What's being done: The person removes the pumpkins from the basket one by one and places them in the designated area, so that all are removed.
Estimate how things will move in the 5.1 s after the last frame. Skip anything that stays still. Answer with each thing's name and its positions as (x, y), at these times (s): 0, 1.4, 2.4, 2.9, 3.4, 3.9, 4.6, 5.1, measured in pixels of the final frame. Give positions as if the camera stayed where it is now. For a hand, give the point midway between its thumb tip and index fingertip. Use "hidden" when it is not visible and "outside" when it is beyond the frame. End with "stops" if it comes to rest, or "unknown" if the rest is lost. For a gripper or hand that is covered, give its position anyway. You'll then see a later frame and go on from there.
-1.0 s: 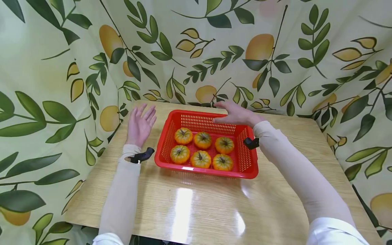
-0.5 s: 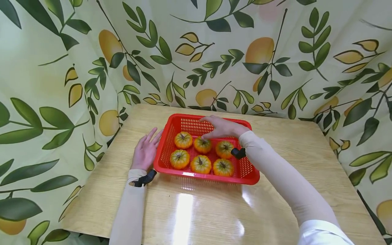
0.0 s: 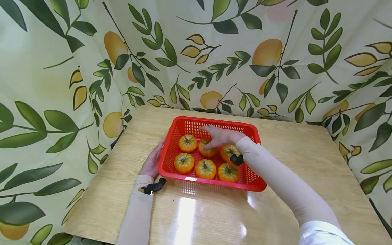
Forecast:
small orange pumpkin: (207, 149) (206, 149) (214, 142) (223, 137) (237, 130) (250, 124) (264, 121) (271, 122)
left hand: (166, 141) (167, 147) (168, 148) (168, 147) (167, 148) (168, 150) stops
right hand: (202, 140) (202, 152) (210, 144) (221, 139) (233, 131) (246, 125) (260, 120) (268, 120)

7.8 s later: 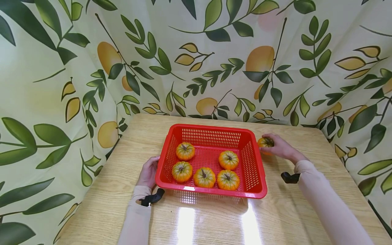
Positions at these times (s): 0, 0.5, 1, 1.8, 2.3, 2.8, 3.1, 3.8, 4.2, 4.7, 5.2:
right hand: (264, 143) (264, 146) (263, 147) (264, 148) (265, 148) (265, 148) (266, 146) (271, 130) (269, 124) (266, 119) (256, 119)

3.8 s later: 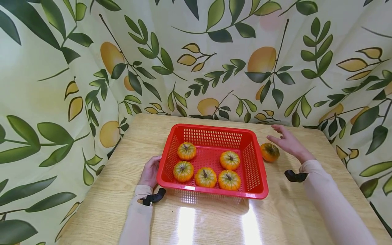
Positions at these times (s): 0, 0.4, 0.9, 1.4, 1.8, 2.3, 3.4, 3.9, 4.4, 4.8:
right hand: (272, 131) (270, 125) (267, 119) (257, 120) (248, 122) (238, 127) (226, 138) (224, 145) (224, 151) (223, 154)

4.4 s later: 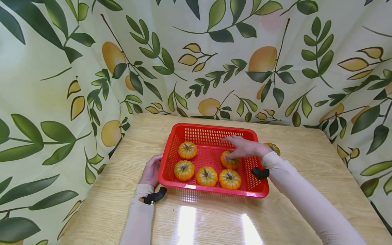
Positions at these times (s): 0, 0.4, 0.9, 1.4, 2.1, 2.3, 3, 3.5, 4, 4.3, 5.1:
small orange pumpkin: (230, 160) (230, 160) (230, 160) (230, 160) (230, 159) (229, 160) (227, 153) (226, 145) (233, 141) (237, 139) (245, 135)
right hand: (225, 150) (224, 153) (224, 156) (225, 158) (226, 160) (226, 160) (225, 154) (224, 145) (230, 141) (234, 138) (243, 133)

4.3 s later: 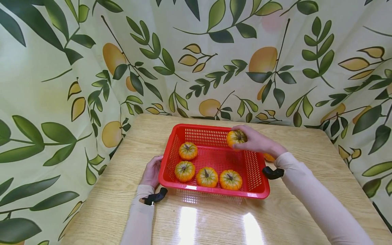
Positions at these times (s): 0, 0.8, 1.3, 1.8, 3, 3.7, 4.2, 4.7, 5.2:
small orange pumpkin: (237, 140) (245, 135) (253, 133) (261, 134) (283, 133) (297, 135) (300, 138) (299, 142) (297, 147)
right hand: (235, 139) (243, 133) (251, 131) (258, 131) (282, 129) (296, 131) (300, 133) (299, 137) (298, 141)

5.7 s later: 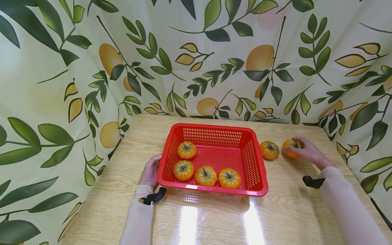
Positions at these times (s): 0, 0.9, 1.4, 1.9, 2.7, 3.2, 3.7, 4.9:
right hand: (295, 143) (294, 146) (294, 146) (296, 138) (275, 119) (247, 118) (220, 121) (188, 132)

